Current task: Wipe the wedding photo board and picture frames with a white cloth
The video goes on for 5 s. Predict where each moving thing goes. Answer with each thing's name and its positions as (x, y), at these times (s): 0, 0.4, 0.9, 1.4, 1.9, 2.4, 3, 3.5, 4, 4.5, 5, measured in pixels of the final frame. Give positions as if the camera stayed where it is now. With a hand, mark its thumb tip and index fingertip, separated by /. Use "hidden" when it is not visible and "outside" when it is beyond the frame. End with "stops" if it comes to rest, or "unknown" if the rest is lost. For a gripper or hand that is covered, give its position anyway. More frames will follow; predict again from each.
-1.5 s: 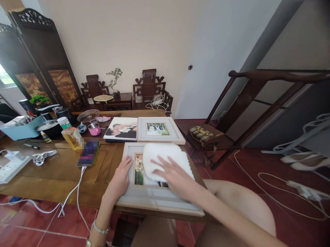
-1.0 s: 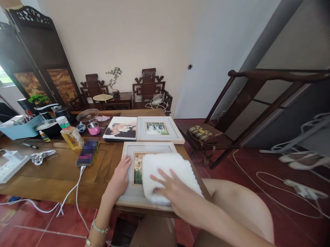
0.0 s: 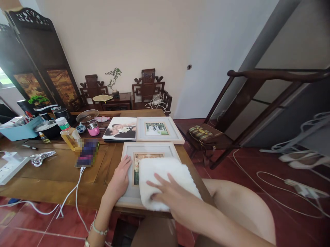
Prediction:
white cloth: (166, 183) (161, 171) (157, 174) (157, 161) (148, 175) (190, 183) (140, 146) (180, 148) (200, 201) (173, 142) (189, 204)
left hand: (125, 171)/(134, 161) (125, 171)/(134, 160) (126, 171)/(133, 160) (128, 169)/(133, 159) (129, 163)/(130, 153) (126, 171)/(138, 160) (128, 168)/(138, 157) (126, 169)/(137, 158) stops
right hand: (177, 206)/(150, 200) (170, 190)/(146, 183) (161, 195)/(140, 189) (160, 178)/(141, 171) (146, 200)/(132, 192) (208, 209)/(180, 208) (140, 154)/(127, 151) (186, 157)/(166, 154) (208, 229)/(175, 211) (177, 156)/(161, 147) (196, 230)/(165, 209)

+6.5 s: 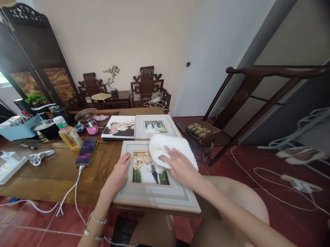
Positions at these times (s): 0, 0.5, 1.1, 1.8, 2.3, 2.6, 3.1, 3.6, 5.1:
white cloth: (172, 152) (173, 175) (168, 151) (171, 204) (162, 143) (166, 164) (164, 164) (160, 162) (157, 163)
left hand: (123, 169)/(133, 157) (124, 168)/(132, 156) (123, 169)/(133, 157) (124, 168)/(133, 157) (124, 169)/(132, 157) (124, 168)/(132, 157) (124, 169)/(132, 157) (124, 168)/(132, 156) (131, 164)/(132, 153)
right hand: (176, 167)/(158, 158) (178, 198)/(155, 189) (169, 168)/(153, 158) (186, 239)/(152, 229) (160, 158)/(148, 150) (168, 183)/(149, 177) (165, 184)/(146, 175) (159, 179)/(143, 174) (157, 180)/(140, 173)

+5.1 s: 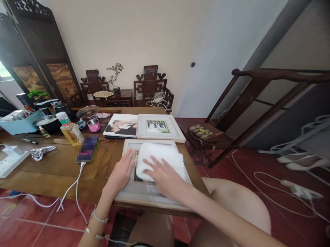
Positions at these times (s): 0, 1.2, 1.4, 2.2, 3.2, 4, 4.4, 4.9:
white cloth: (160, 163) (184, 159) (157, 144) (181, 142) (181, 145) (179, 162) (174, 155) (166, 172)
left hand: (134, 162)/(135, 151) (129, 167)/(137, 157) (129, 167)/(138, 158) (127, 168)/(137, 155) stops
right hand: (160, 180)/(143, 172) (187, 177)/(167, 167) (156, 159)/(143, 151) (181, 152)/(164, 151) (180, 158)/(164, 151) (181, 180)/(161, 172) (173, 172)/(157, 166) (172, 193)/(149, 185)

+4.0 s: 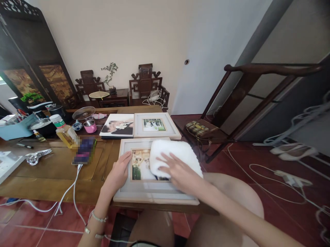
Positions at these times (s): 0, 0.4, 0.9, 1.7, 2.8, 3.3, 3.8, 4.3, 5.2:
white cloth: (175, 159) (169, 153) (162, 170) (159, 192) (155, 161) (144, 152) (153, 175) (184, 185) (160, 147)
left hand: (125, 166)/(134, 154) (125, 165)/(133, 154) (125, 165)/(133, 153) (125, 165)/(133, 154) (129, 161)/(132, 152) (129, 160)/(128, 147) (130, 161)/(131, 150) (124, 165)/(132, 153) (125, 166)/(134, 154)
right hand: (177, 177)/(157, 170) (170, 169)/(154, 164) (168, 190)/(146, 184) (163, 220)/(141, 218) (160, 179)/(141, 177) (136, 171)/(128, 163) (148, 201)/(137, 196) (170, 205)/(159, 197) (163, 164)/(146, 154)

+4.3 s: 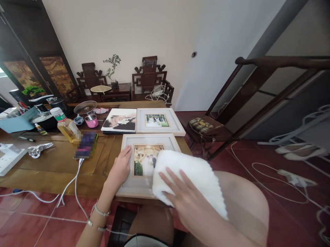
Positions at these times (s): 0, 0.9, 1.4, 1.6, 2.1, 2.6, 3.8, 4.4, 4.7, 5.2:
white cloth: (187, 182) (164, 143) (135, 136) (138, 135) (181, 138) (191, 180) (173, 137) (186, 174) (174, 141) (192, 193)
right hand: (172, 201)/(161, 194) (166, 160)/(148, 149) (134, 147)/(122, 143) (137, 144)/(126, 140) (182, 149)/(165, 146) (196, 198)/(169, 190) (179, 149)/(162, 143) (199, 198)/(171, 183) (177, 155)/(161, 147) (202, 222)/(169, 210)

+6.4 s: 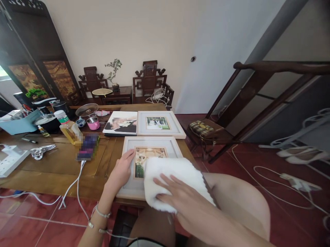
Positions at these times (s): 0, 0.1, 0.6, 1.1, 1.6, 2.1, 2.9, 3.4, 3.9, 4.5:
white cloth: (175, 184) (171, 169) (169, 155) (169, 162) (166, 156) (159, 166) (159, 177) (149, 155) (162, 176) (166, 181)
left hand: (127, 164)/(136, 152) (127, 165)/(136, 153) (127, 164)/(136, 152) (127, 163)/(136, 151) (127, 163)/(135, 151) (128, 163)/(136, 152) (131, 160)/(136, 150) (133, 158)/(134, 147) (132, 159)/(134, 150) (127, 160)/(136, 151)
right hand: (184, 209)/(155, 200) (177, 190)/(153, 180) (170, 172)/(153, 166) (173, 183)/(151, 173) (166, 174)/(149, 168) (162, 187)/(141, 179) (164, 198)/(141, 195) (142, 172)/(132, 164) (164, 199)/(145, 196) (161, 208)/(144, 199)

